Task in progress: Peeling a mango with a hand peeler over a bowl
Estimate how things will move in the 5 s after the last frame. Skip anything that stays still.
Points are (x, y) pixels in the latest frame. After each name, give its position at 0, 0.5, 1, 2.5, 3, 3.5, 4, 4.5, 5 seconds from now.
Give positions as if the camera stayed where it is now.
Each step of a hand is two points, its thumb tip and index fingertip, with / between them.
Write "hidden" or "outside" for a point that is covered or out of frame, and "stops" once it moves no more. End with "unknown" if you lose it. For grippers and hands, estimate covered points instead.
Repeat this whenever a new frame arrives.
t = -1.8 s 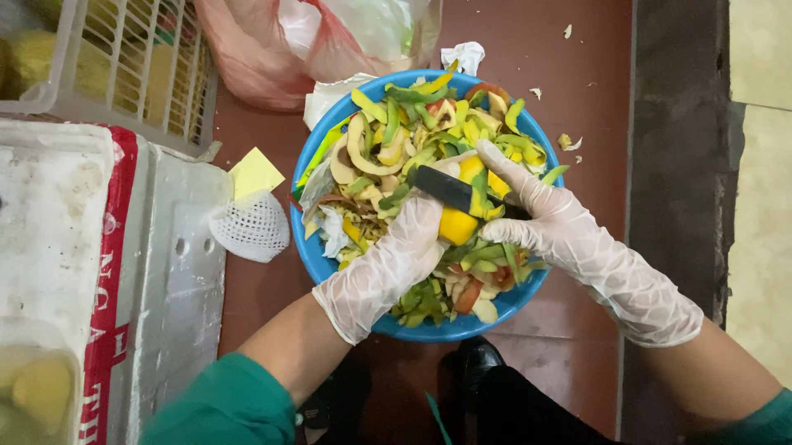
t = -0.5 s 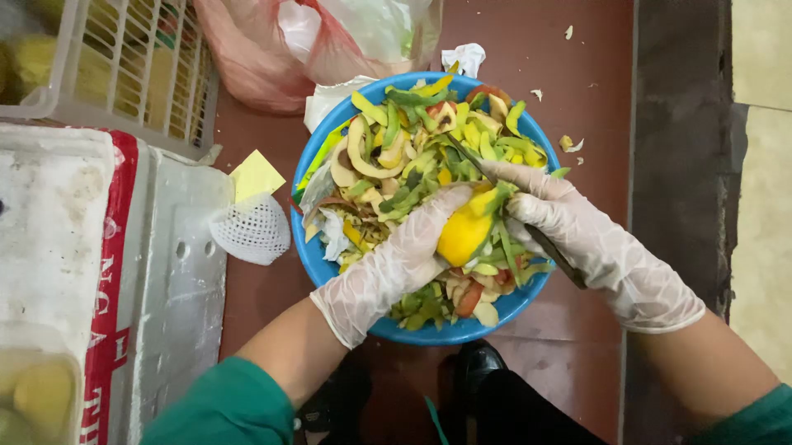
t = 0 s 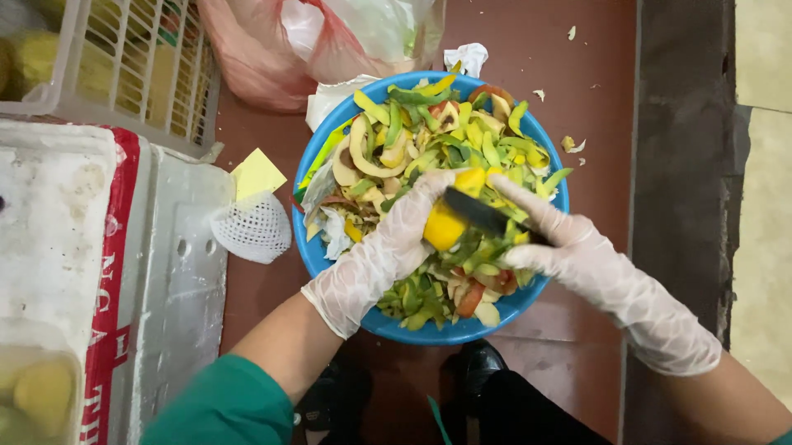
small yellow mango: (454, 213) (463, 222) (450, 192) (452, 194) (450, 193) (463, 215) (443, 198) (431, 182) (437, 187)
black-bladed peeling knife: (507, 226) (494, 208) (548, 227) (491, 217) (496, 204) (515, 214) (528, 226) (489, 249) (479, 232)
left hand: (457, 170)/(468, 176) (472, 205)/(467, 198) (451, 162)/(464, 169) (433, 167)/(444, 162) (441, 156)/(453, 154) (468, 176)/(472, 183) (442, 164)/(461, 176) (415, 155)/(440, 158) (430, 163)/(451, 167)
right hand: (498, 247)/(500, 175) (473, 237)/(482, 157) (531, 208)/(516, 163) (487, 239)/(483, 165) (499, 226)/(492, 158) (501, 211)/(484, 155) (540, 176)/(520, 245) (474, 273)/(474, 189) (467, 259)/(472, 178)

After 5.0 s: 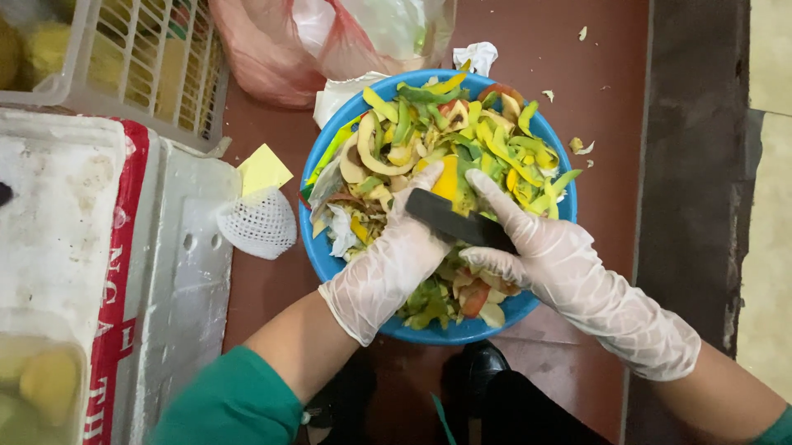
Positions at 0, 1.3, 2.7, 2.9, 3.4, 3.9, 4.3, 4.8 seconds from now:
small yellow mango: (443, 185) (453, 181) (477, 218) (451, 193) (450, 182) (459, 204) (458, 197) (480, 226)
black-bladed peeling knife: (485, 231) (508, 231) (542, 217) (511, 226) (498, 236) (493, 217) (500, 219) (514, 209)
left hand: (437, 161)/(458, 165) (437, 158)/(440, 149) (477, 185)/(490, 178) (444, 160)/(459, 157) (432, 159)/(444, 151) (440, 187)/(446, 176) (441, 170)/(438, 153) (475, 187)/(473, 178)
right hand: (473, 258)/(480, 177) (503, 254)/(498, 182) (534, 189)/(516, 159) (510, 231)/(508, 170) (483, 259)/(496, 182) (481, 234)/(482, 166) (489, 235)/(490, 169) (472, 199)/(477, 155)

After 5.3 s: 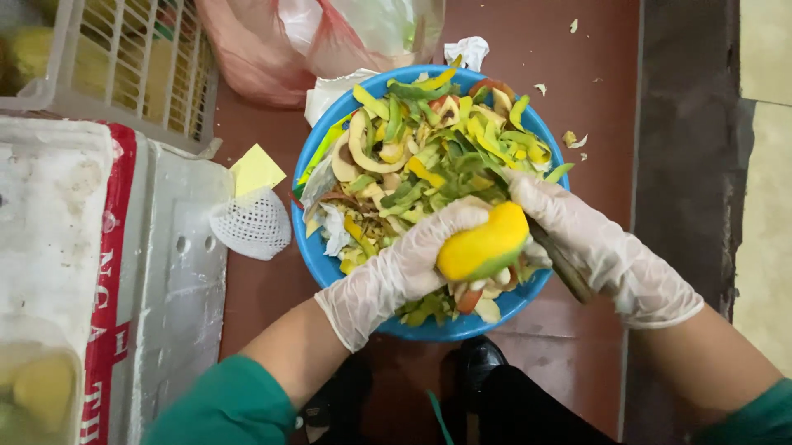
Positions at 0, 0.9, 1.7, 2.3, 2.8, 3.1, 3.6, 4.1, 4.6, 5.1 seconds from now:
small yellow mango: (484, 242) (426, 179) (445, 173) (459, 203) (484, 227) (441, 197) (428, 173) (433, 170) (450, 186) (466, 208)
black-bladed peeling knife: (537, 231) (490, 243) (485, 205) (488, 193) (530, 220) (533, 220) (509, 212) (491, 226) (481, 210) (491, 196)
left hand: (486, 211)/(495, 214) (410, 147)/(432, 147) (429, 147)/(437, 140) (446, 165)/(456, 150) (480, 198)/(500, 191) (432, 158)/(458, 154) (414, 139)/(433, 145) (418, 137)/(440, 140) (438, 158)/(455, 149) (442, 170)/(455, 155)
right hand: (507, 190)/(487, 193) (481, 266)/(484, 184) (477, 225)/(475, 150) (484, 210)/(477, 144) (514, 173)/(476, 182) (524, 192)/(507, 207) (490, 231)/(509, 147) (481, 253)/(488, 169) (468, 230)/(473, 149) (480, 219)/(479, 149)

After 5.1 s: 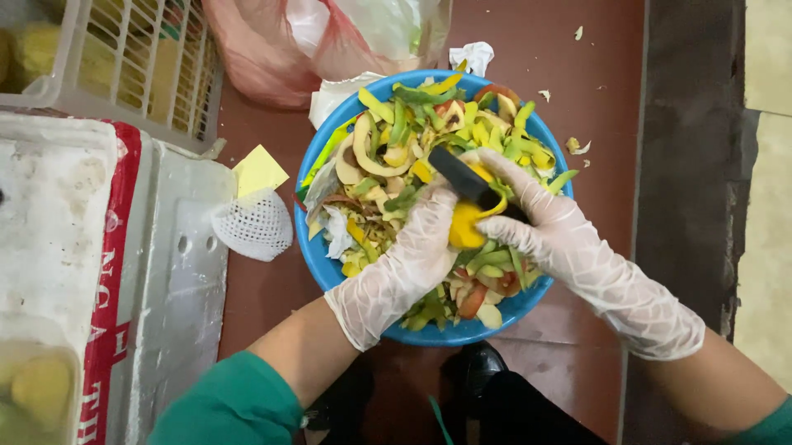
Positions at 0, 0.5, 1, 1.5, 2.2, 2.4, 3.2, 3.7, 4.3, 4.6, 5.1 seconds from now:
small yellow mango: (469, 213) (473, 228) (452, 195) (444, 184) (455, 198) (452, 194) (463, 239) (470, 250) (389, 193) (374, 196) (353, 208)
black-bladed peeling knife: (495, 201) (515, 221) (531, 217) (502, 235) (497, 214) (502, 217) (510, 214) (525, 237) (497, 197) (498, 186) (512, 210)
left hand: (445, 174)/(458, 159) (468, 189)/(488, 183) (447, 157)/(462, 170) (430, 149)/(453, 152) (435, 162)/(459, 167) (449, 160)/(473, 146) (474, 205)/(498, 191) (479, 227)/(516, 208) (384, 166)/(387, 128) (361, 161)/(380, 140) (335, 163)/(366, 170)
right hand: (484, 224)/(483, 153) (511, 212)/(482, 164) (510, 232)/(505, 168) (490, 261)/(496, 180) (489, 235)/(486, 161) (493, 237)/(489, 162) (506, 230)/(478, 170) (534, 234)/(483, 172) (507, 237)/(494, 198) (495, 231)/(481, 186) (502, 229)/(493, 167)

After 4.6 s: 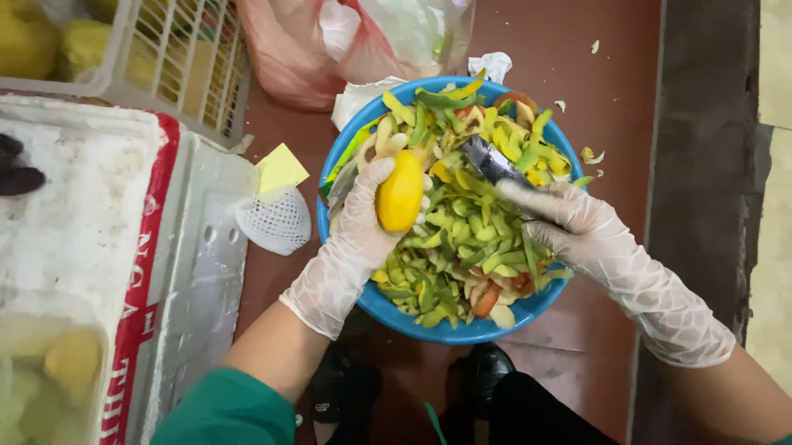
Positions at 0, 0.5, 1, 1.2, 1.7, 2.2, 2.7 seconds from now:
small yellow mango: (400, 192) (379, 202) (198, 281) outside outside outside outside
black-bladed peeling knife: (519, 187) (533, 208) (527, 209) (508, 194) (455, 218) (445, 229) (433, 265)
left hand: (389, 158)/(407, 140) (365, 158)/(392, 167) (185, 274)/(188, 196) outside outside outside outside/(194, 427)
right hand: (514, 230)/(501, 186) (522, 226)/(516, 167) (527, 234)/(522, 158) (510, 229)/(505, 152) (462, 253)/(455, 159) (465, 271)/(423, 164) (448, 293)/(415, 212)

